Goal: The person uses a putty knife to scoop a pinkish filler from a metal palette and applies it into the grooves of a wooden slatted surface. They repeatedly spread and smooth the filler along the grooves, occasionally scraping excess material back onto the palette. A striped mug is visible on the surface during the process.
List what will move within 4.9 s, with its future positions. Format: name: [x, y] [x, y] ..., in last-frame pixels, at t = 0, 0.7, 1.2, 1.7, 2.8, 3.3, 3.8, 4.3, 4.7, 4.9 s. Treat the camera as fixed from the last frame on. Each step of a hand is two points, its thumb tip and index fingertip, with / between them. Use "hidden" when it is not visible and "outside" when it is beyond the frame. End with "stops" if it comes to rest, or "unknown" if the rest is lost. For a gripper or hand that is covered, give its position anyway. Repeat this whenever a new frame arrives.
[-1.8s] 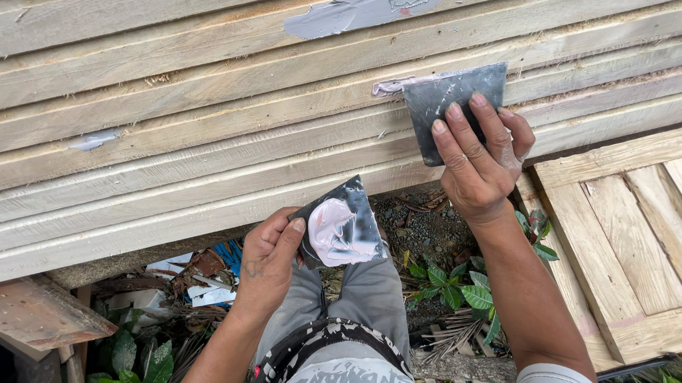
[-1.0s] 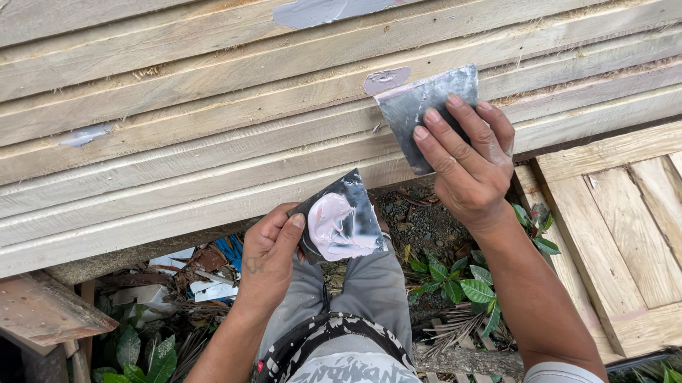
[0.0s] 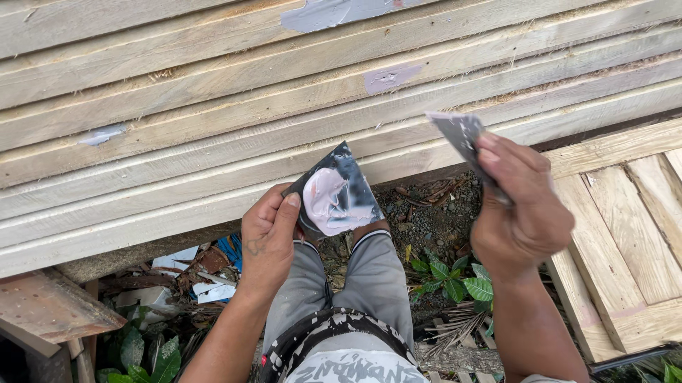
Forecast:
metal putty scraper blade: [467, 146] [372, 206] [398, 212] [450, 109] [439, 105] [446, 97] [435, 112] [438, 115] [423, 133] [412, 121]
metal filler palette plate: [335, 195] [346, 181] [351, 182] [347, 184] [340, 188] [339, 189] [337, 195] [334, 194] [332, 196] [328, 197]
left hand: [298, 194]/[312, 185] [312, 186]/[330, 175] [312, 180]/[328, 173] [309, 183]/[326, 173] [299, 187]/[317, 180] [300, 188]/[316, 180] [298, 194]/[316, 186] [295, 196]/[313, 189] [293, 197]/[311, 191] [288, 201]/[305, 191]
right hand: [473, 164]/[469, 154] [400, 229]/[378, 213] [438, 215]/[408, 215] [480, 124]/[456, 117] [437, 127]/[421, 117] [449, 121]/[432, 108] [435, 135]/[423, 124] [440, 141]/[425, 129] [427, 157]/[412, 143] [416, 148]/[400, 130]

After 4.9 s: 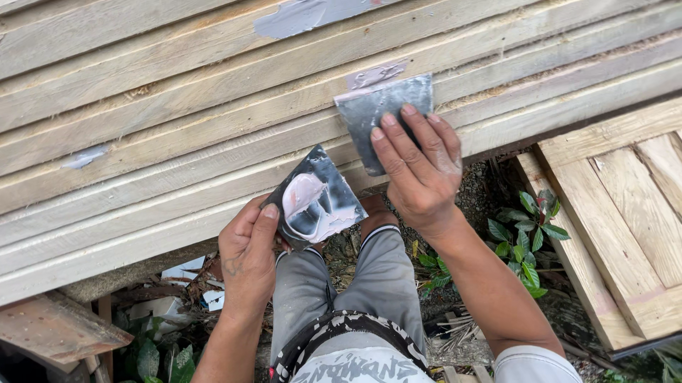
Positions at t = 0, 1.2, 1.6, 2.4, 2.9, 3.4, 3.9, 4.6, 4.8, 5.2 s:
metal putty scraper blade: [387, 119] [372, 325] outside outside outside outside outside outside outside outside
metal filler palette plate: [312, 201] [169, 360] outside outside outside outside outside outside outside outside
left hand: [270, 209]/[288, 197] [131, 382]/[150, 360] outside outside outside outside outside outside outside outside
right hand: [393, 146]/[375, 129] [402, 355]/[382, 307] outside outside outside outside outside outside outside outside

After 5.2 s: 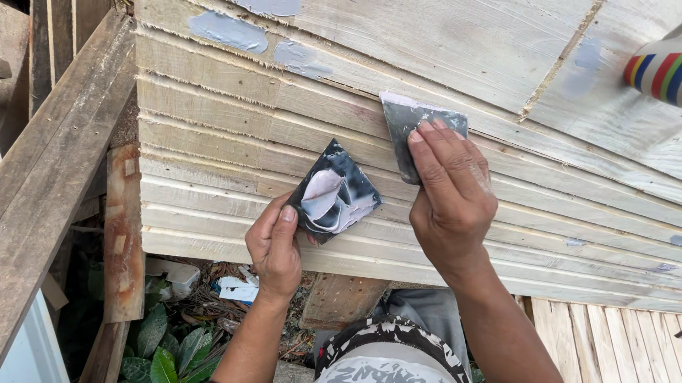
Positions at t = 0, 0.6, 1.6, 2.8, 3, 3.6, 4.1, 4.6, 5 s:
metal putty scraper blade: [422, 134] [405, 130] [363, 108] [428, 155] [427, 161] [457, 168] [489, 219] [492, 256] [490, 261]
metal filler palette plate: [331, 194] [314, 199] [289, 202] [311, 199] [314, 202] [309, 200] [334, 212] [427, 235] [454, 227]
left hand: [288, 210]/[307, 193] [269, 219]/[284, 199] [243, 228]/[256, 205] [270, 224]/[283, 203] [271, 223]/[284, 202] [270, 225]/[280, 203] [300, 230]/[312, 210] [393, 249]/[405, 227] [427, 249]/[433, 226]
right hand: [435, 164]/[413, 137] [405, 156]/[385, 130] [363, 141]/[338, 110] [420, 177]/[409, 154] [425, 179]/[414, 158] [451, 188]/[443, 169] [497, 245]/[490, 224] [513, 271]/[510, 260] [500, 273]/[503, 259]

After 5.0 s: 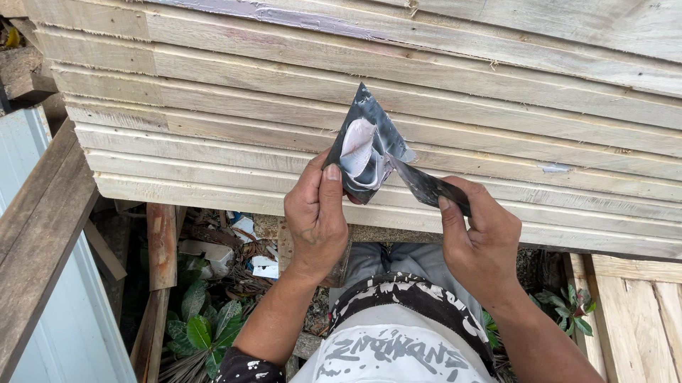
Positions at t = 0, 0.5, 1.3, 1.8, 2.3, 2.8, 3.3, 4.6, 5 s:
metal putty scraper blade: [428, 186] [425, 209] [412, 85] [420, 85] [436, 95] [463, 101] [476, 104] [435, 165] [515, 103]
metal filler palette plate: [365, 146] [380, 141] [299, 166] [292, 162] [295, 160] [299, 162] [305, 164] [351, 138] [354, 158]
left hand: [332, 170]/[345, 148] [340, 161]/[351, 140] [260, 186]/[272, 169] [251, 183]/[263, 167] [253, 180]/[265, 163] [256, 180]/[267, 164] [264, 186]/[276, 168] [311, 151]/[329, 133] [309, 166]/[326, 151]
right hand: [442, 199]/[443, 183] [455, 214]/[443, 195] [411, 114]/[388, 90] [414, 110]/[395, 86] [433, 115]/[414, 95] [456, 118]/[444, 98] [471, 127]/[460, 107] [468, 174]/[453, 162] [531, 127]/[517, 104]

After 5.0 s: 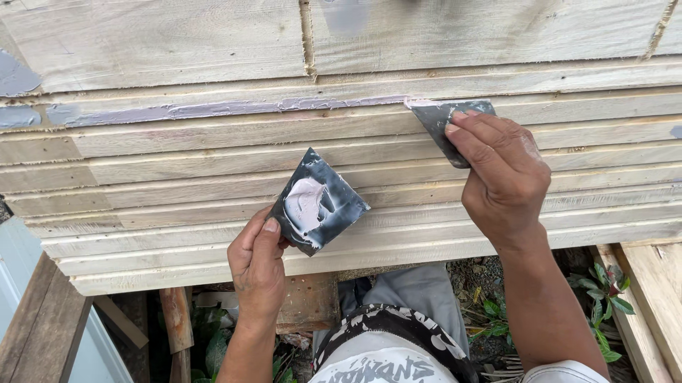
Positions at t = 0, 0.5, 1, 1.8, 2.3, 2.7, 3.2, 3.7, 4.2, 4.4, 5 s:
metal putty scraper blade: [452, 127] [442, 123] [436, 135] outside outside outside [607, 92] [531, 72] [550, 101] [562, 110] outside
metal filler palette plate: [315, 203] [314, 201] [317, 198] [381, 174] [394, 178] [410, 164] [486, 95] [503, 94] [512, 76] [518, 83] [493, 60]
left hand: [271, 222]/[288, 202] [268, 224]/[284, 205] [272, 219]/[286, 199] [339, 200]/[347, 180] [355, 201]/[361, 182] [373, 189]/[376, 167] [450, 119]/[460, 102] [476, 97]/[485, 89] [487, 77]/[499, 83] [485, 72]/[498, 80] [453, 55]/[467, 61]
right hand: [475, 145]/[451, 130] [446, 144]/[426, 129] [448, 156]/[429, 139] [630, 9]/outside [634, 3]/outside [634, 10]/outside [643, 98]/[648, 81] [561, 81]/[556, 63] [591, 108]/[571, 98] [603, 99]/[587, 93] outside

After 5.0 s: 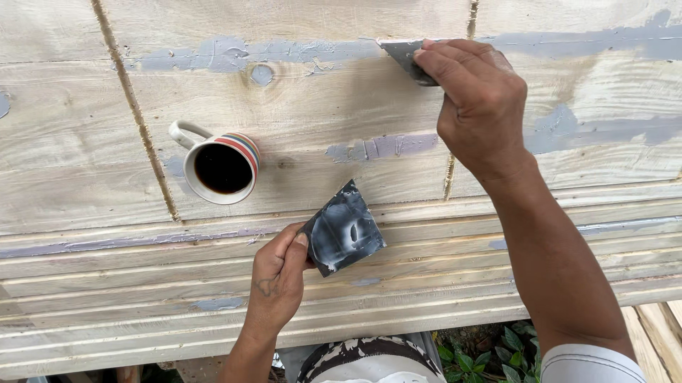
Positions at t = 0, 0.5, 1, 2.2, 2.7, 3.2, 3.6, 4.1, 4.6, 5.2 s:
metal putty scraper blade: [412, 60] [409, 46] [443, 63] [409, 144] [418, 161] [360, 200] [329, 202] [288, 241] [26, 277] outside
metal filler palette plate: [343, 230] [344, 221] [344, 225] [324, 247] [310, 264] [292, 275] [283, 280] [244, 308] [129, 328] [107, 307]
left hand: [303, 233]/[325, 227] [301, 226]/[324, 220] [302, 224]/[325, 215] [283, 255]/[300, 243] [269, 278]/[289, 266] [253, 287]/[274, 275] [242, 298]/[262, 281] [207, 321]/[230, 304] [93, 348]/[115, 329] [81, 337]/[98, 319]
right hand: [454, 68]/[423, 56] [423, 65]/[399, 55] [457, 76]/[432, 61] [442, 149]/[419, 136] [429, 183]/[413, 158] [372, 211]/[351, 193] [340, 210]/[316, 199] [309, 252]/[277, 238] [42, 290]/[26, 262] [24, 142]/outside

